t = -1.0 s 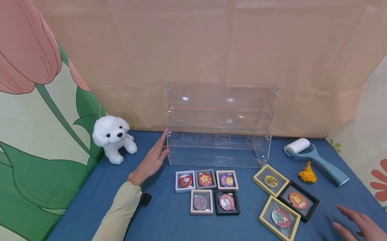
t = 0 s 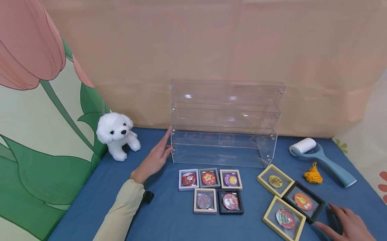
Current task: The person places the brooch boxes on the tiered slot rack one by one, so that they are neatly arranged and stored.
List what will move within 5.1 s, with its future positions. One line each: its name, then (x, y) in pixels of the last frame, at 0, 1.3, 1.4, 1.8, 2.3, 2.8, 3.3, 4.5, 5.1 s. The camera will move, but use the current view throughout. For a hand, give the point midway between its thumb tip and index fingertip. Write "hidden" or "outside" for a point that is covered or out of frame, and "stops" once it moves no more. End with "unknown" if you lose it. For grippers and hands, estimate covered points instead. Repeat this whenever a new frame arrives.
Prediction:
black rectangular brooch box with orange badge: (303, 202) (312, 199) (312, 198) (312, 199) (315, 198) (313, 191) (296, 181) (238, 157) (219, 144)
right hand: (321, 217) (324, 208) (325, 207) (329, 205) (334, 201) (332, 194) (313, 183) (252, 155) (232, 142)

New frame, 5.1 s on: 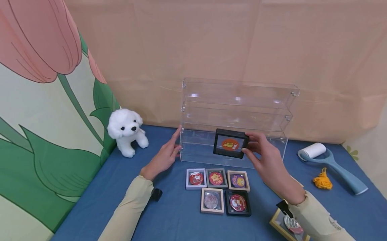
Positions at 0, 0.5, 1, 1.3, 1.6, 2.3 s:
black rectangular brooch box with orange badge: (230, 144) (220, 132) (214, 119) (212, 112) (208, 103) hidden
right hand: (243, 143) (231, 131) (225, 117) (223, 109) (219, 100) unknown

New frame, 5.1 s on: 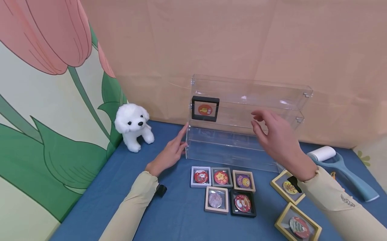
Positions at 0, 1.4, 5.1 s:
right hand: (249, 119) (283, 181) unknown

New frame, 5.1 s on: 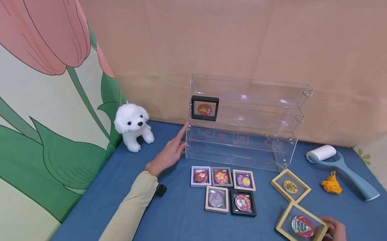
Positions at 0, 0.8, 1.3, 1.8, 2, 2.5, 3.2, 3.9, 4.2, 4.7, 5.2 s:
yellow brooch box with red Christmas tree badge: hidden (299, 220) (294, 217) (290, 213) (286, 210) (276, 198) (262, 171) (249, 143) (245, 131) (241, 116) (238, 105)

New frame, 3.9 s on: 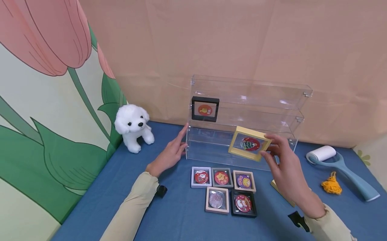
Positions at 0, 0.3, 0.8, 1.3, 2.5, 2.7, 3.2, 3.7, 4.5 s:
yellow brooch box with red Christmas tree badge: (250, 144) (245, 132) (241, 117) (238, 106) (235, 98) (234, 103) (232, 112) stops
right hand: (262, 144) (256, 132) (251, 114) (249, 102) (243, 94) (243, 99) (240, 106) (250, 104) (274, 134)

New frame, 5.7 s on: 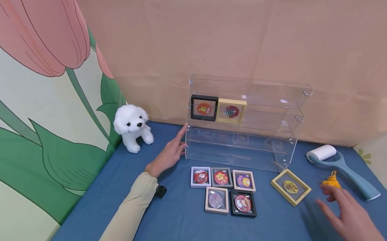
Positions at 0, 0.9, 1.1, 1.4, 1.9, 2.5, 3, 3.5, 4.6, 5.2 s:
yellow brooch box with yellow badge: (291, 187) (291, 187) (291, 187) (291, 187) (290, 187) (293, 187) (294, 191) (291, 191) (285, 166) (279, 140)
right hand: (315, 194) (312, 206) (308, 204) (303, 199) (299, 196) (300, 196) (303, 196) (305, 193) (301, 166) (296, 139)

